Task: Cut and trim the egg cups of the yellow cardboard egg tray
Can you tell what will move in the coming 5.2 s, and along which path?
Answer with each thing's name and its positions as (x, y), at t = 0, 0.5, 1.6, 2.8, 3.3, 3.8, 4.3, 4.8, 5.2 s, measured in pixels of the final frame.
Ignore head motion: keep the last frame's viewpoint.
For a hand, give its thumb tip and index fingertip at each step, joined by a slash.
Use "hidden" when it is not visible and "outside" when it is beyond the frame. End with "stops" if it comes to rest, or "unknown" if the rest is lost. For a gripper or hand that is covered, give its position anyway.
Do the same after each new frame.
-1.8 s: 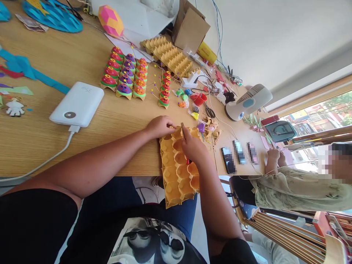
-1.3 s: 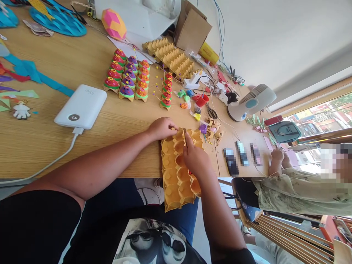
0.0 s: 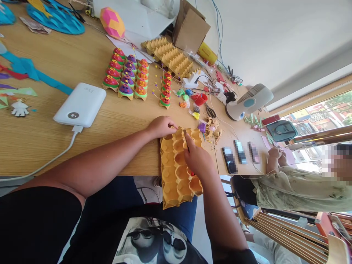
red-handled utility knife: (187, 143) (187, 139) (185, 139) (186, 139) (184, 135) (184, 137) (184, 137) (184, 137) (184, 134)
right hand: (186, 149)/(187, 134) (186, 145)/(188, 129) (184, 144)/(186, 129) (185, 145)/(186, 128) (183, 141)/(186, 127) (184, 144)/(186, 129) (185, 145)/(186, 129) (184, 144)/(187, 129) (181, 139)/(185, 125)

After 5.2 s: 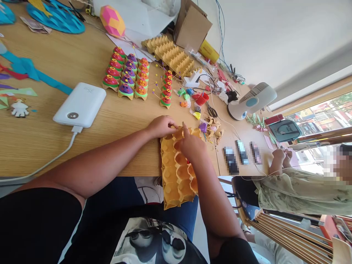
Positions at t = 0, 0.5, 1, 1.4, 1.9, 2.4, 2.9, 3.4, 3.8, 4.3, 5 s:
red-handled utility knife: (184, 133) (185, 136) (185, 138) (185, 138) (184, 134) (184, 134) (184, 133) (184, 138) (185, 141) (191, 138) (185, 138)
right hand: (182, 139)/(185, 125) (184, 144)/(187, 128) (183, 148)/(186, 131) (183, 146)/(187, 129) (182, 140)/(186, 126) (184, 143)/(186, 127) (182, 142)/(185, 126) (183, 149)/(187, 132) (184, 151)/(189, 133) (188, 146)/(193, 128) (186, 147)/(187, 132)

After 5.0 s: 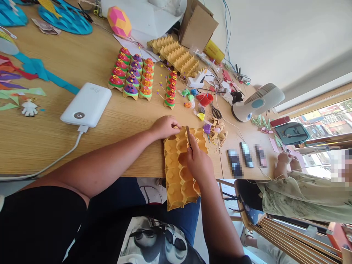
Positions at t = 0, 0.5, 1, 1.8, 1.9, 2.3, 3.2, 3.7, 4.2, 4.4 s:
red-handled utility knife: (189, 140) (189, 140) (188, 137) (195, 144) (193, 142) (191, 141) (190, 141) (190, 140) (189, 141) (188, 136)

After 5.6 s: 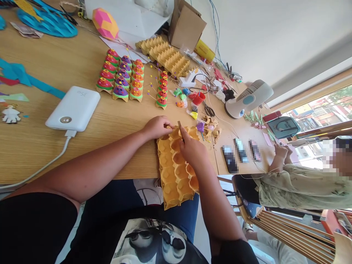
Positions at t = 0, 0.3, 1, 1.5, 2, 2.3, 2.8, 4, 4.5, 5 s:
right hand: (182, 140)/(183, 127) (182, 147)/(184, 133) (181, 143)/(183, 130) (181, 145)/(184, 131) (182, 149)/(184, 134) (181, 142)/(182, 129) (181, 145)/(183, 132) (181, 151)/(184, 136) (180, 143)/(182, 130) (182, 138)/(181, 128)

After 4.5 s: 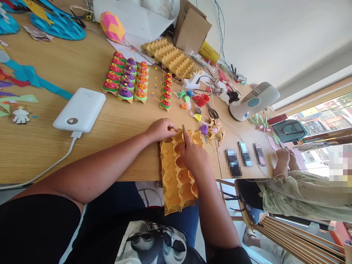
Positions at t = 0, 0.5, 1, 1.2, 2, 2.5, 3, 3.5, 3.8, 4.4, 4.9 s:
red-handled utility knife: (184, 138) (185, 136) (186, 132) (186, 131) (189, 136) (188, 137) (185, 133) (186, 135) (183, 130) stops
right hand: (183, 145)/(186, 132) (186, 141)/(185, 130) (186, 136)/(184, 129) (186, 136)/(184, 129) (193, 146)/(190, 135) (190, 142)/(187, 134) (188, 139)/(187, 135) (188, 141)/(187, 135) (186, 138)/(185, 134) stops

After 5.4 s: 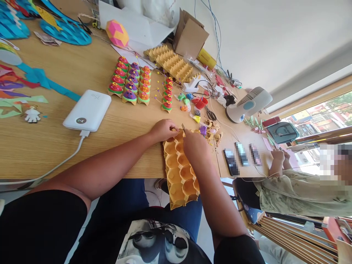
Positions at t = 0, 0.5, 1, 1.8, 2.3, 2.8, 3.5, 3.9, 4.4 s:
red-handled utility knife: (184, 131) (187, 140) (185, 134) (187, 146) (191, 147) (195, 144) (194, 144) (189, 143) (186, 139)
right hand: (187, 139)/(186, 134) (188, 153)/(189, 141) (188, 145)/(188, 134) (191, 164)/(189, 148) (194, 157)/(192, 143) (198, 153)/(195, 142) (197, 153)/(195, 141) (191, 154)/(191, 141) (188, 151)/(189, 137)

